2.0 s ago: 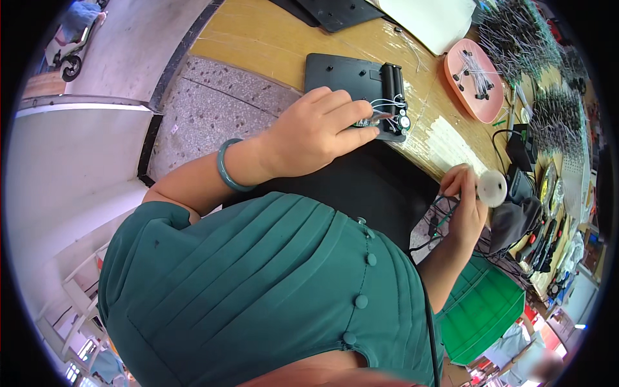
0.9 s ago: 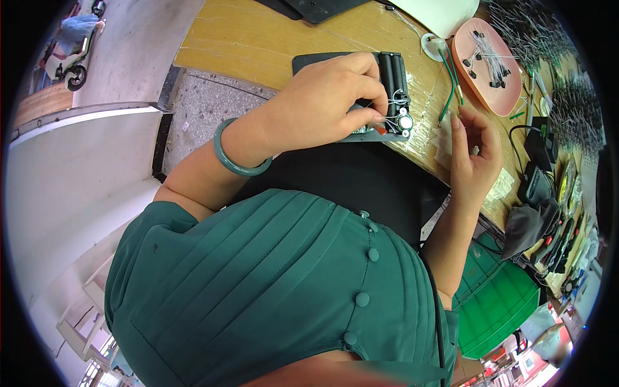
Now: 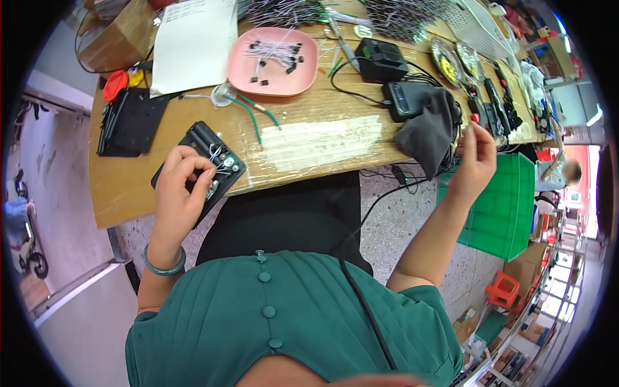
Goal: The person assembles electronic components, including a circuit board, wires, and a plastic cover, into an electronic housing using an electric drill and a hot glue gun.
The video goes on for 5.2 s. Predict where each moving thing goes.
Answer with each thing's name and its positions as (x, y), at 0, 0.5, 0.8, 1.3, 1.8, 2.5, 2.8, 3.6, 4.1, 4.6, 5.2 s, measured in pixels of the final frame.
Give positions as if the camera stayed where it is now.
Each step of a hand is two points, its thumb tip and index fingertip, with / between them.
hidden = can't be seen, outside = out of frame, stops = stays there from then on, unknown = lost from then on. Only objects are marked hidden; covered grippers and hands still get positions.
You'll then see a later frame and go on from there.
black plastic housing plate with white wires: (205, 168) (209, 162) (214, 157) stops
black soldering gun with red trigger: (477, 108) (491, 111) (506, 123) (343, 148) (318, 147) (298, 156) (295, 157) (315, 154) (305, 163) (296, 168) (308, 168)
small round green circuit board: (228, 163) (241, 153) (244, 143) (247, 143) (241, 140) (241, 140) (241, 140) (245, 146) stops
left hand: (209, 171)/(207, 168) (222, 160)/(216, 162) (225, 152)/(220, 153) (229, 155)/(224, 154) (230, 153)/(225, 154) (232, 152)/(224, 154) (232, 152)/(225, 154) (226, 166)/(223, 154) (234, 160)/(228, 158) (230, 160)/(227, 159) (223, 159)/(221, 158)
right hand: (467, 129)/(469, 124) (482, 118)/(483, 119) (514, 141)/(499, 116) (348, 194)/(359, 161) (332, 188)/(344, 153) (322, 193)/(340, 152) (323, 191)/(339, 152) (342, 193)/(359, 158) (335, 194)/(353, 158) (334, 196)/(351, 157) (344, 196)/(358, 164)

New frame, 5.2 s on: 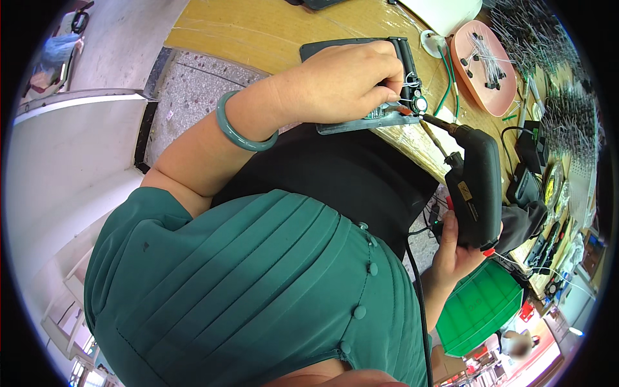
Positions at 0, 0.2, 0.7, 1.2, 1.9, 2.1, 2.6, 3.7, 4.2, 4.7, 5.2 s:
black plastic housing plate with white wires: (377, 86) (377, 86) (378, 86) (385, 92) (371, 87) (364, 83) (355, 76) (377, 82) (390, 90) stops
black soldering gun with red trigger: (476, 186) (472, 185) (470, 187) (527, 223) (541, 238) (538, 232) (535, 233) (535, 233) (535, 233) (535, 233) hidden
black electric screwdriver: hidden hidden hidden hidden hidden hidden hidden hidden hidden (493, 295) (516, 299)
small round green circuit board: (421, 103) (421, 103) (421, 104) (424, 104) (411, 90) (404, 85) (393, 82) (415, 93) (436, 94) (448, 105) (448, 105)
left hand: (386, 91)/(384, 88) (386, 90)/(384, 87) (386, 90)/(385, 86) (370, 105)/(380, 91) (367, 107)/(375, 86) (360, 103)/(374, 85) (353, 105)/(353, 77) (377, 114)/(365, 83) (400, 115)/(405, 85) (469, 280)/(516, 259) (456, 283)/(493, 248)
right hand: (444, 216)/(474, 203) (442, 216)/(472, 202) (440, 215)/(472, 201) (487, 240)/(494, 218) (540, 233)/(533, 226) (536, 230)/(525, 231) (504, 277)/(505, 277) (528, 288)/(529, 287) (501, 318)/(500, 313) (493, 306)/(518, 299) (493, 337)/(545, 259)

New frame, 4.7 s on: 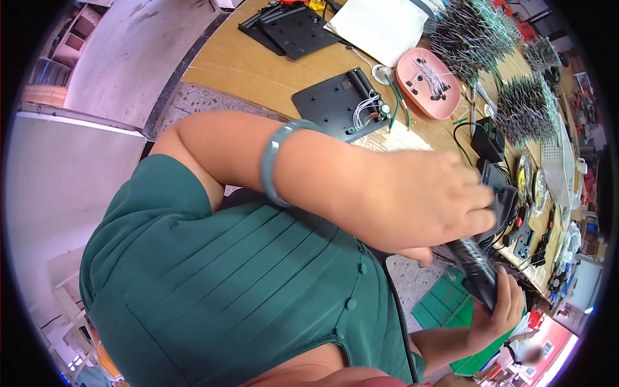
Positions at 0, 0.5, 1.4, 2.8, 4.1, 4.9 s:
black plastic housing plate with white wires: (339, 106) (339, 106) (368, 158) (359, 151) stops
black electric screwdriver: (476, 266) (493, 250) (502, 173) (482, 126) (488, 134) (483, 124)
small round green circuit board: (385, 109) (385, 109) (405, 133) (405, 138) stops
left hand: (438, 244)/(475, 210) (429, 253)/(455, 214) (396, 159)/(404, 127) (402, 141)/(404, 132) (396, 129)/(399, 121) (393, 133)/(398, 126)
right hand: (484, 287)/(509, 272) (482, 289)/(512, 209) (540, 241)/(552, 145) (527, 145)/(516, 78) (550, 194)/(536, 97) (537, 136)/(520, 84)

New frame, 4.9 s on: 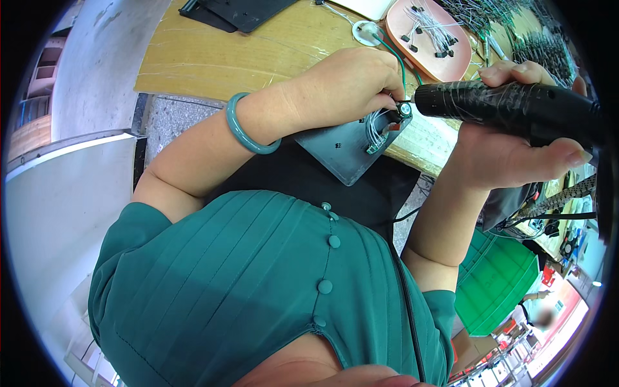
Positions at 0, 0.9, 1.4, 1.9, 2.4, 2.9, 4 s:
black electric screwdriver: (513, 109) (509, 91) (531, 168) (522, 173) (519, 167) stops
small round green circuit board: (405, 110) (408, 110) (404, 108) (409, 110) (407, 111) (169, 42) hidden
black plastic housing plate: (205, 16) (205, 16) (205, 16) (205, 16) (205, 16) (205, 16) (221, 14)
left hand: (391, 103)/(396, 93) (395, 102)/(392, 93) (367, 49)/(364, 44) (394, 103)/(405, 86) (399, 114)/(408, 99) (178, 43)/(173, 34) outside

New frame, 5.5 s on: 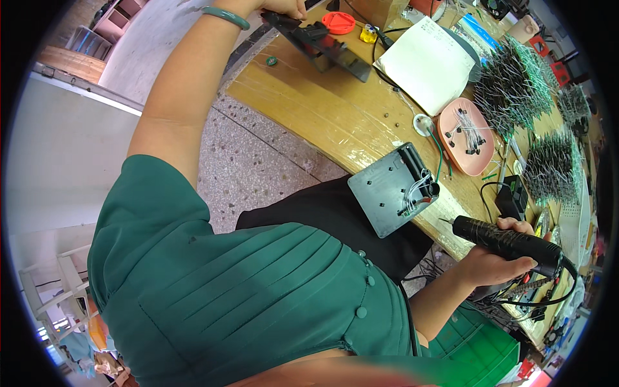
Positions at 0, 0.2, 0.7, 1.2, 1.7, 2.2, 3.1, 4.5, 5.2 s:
black electric screwdriver: (508, 244) (509, 242) (509, 245) (509, 241) (509, 177) (473, 119) (468, 117) (465, 112) (451, 98)
black plastic housing plate: (295, 35) (282, 42) (283, 15) (315, 132) (341, 163) (344, 168) (345, 171) (345, 164) (343, 164)
black plastic housing plate: (339, 54) (325, 55) (342, 58) stops
small round green circuit board: hidden hidden hidden (355, 107) (384, 137) (388, 145) hidden (391, 145) (392, 144)
left hand: (295, 20)/(295, 18) (290, 14)/(301, 9) outside (349, 106)/(365, 104) (375, 144)/(386, 132) (380, 147)/(390, 142) (387, 150)/(390, 142) (377, 142)/(382, 131) (381, 140)/(378, 129)
right hand: (535, 267)/(544, 228) (535, 266)/(545, 227) (534, 269)/(545, 231) (537, 264)/(547, 223) (575, 220)/(558, 137) (522, 138)/(506, 69) (523, 159)/(503, 65) (515, 121)/(504, 65) (486, 103)/(481, 49)

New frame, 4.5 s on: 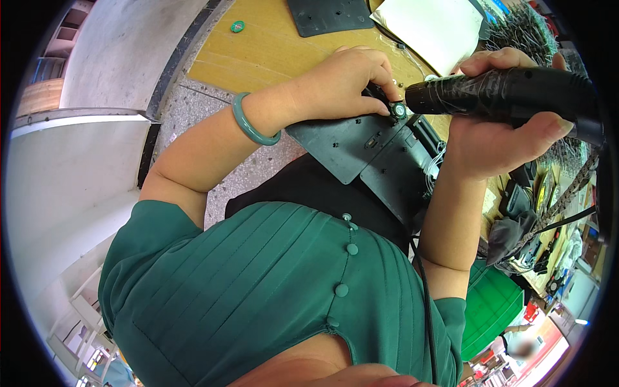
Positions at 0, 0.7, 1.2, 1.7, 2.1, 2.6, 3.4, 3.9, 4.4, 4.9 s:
black electric screwdriver: (505, 97) (499, 85) (513, 96) (529, 127) (540, 228) (526, 239) (516, 240) (516, 238) (513, 240) (514, 235)
black plastic housing plate: (348, 138) (347, 139) (347, 137) (346, 133) (343, 130) (347, 128) (352, 120) stops
small round green circuit board: (399, 110) (399, 110) (398, 108) (397, 106) (407, 108) (396, 99) (448, 156) (451, 152) (451, 154) (434, 174)
left hand: (383, 109)/(388, 96) (388, 107)/(384, 94) (391, 94)/(387, 87) (392, 91)/(393, 88) (397, 106)/(409, 95) (386, 98)/(392, 92) (447, 157)/(449, 149) (452, 151)/(452, 144) (443, 151)/(445, 148) (427, 170)/(428, 166)
right hand: (569, 139)/(546, 51) (559, 127)/(527, 29) (562, 142)/(538, 38) (578, 180)/(567, 83) (553, 296)/(567, 215) (543, 285)/(560, 240) (537, 277)/(550, 235) (536, 275)/(548, 233) (530, 287)/(548, 236) (536, 281)/(550, 228)

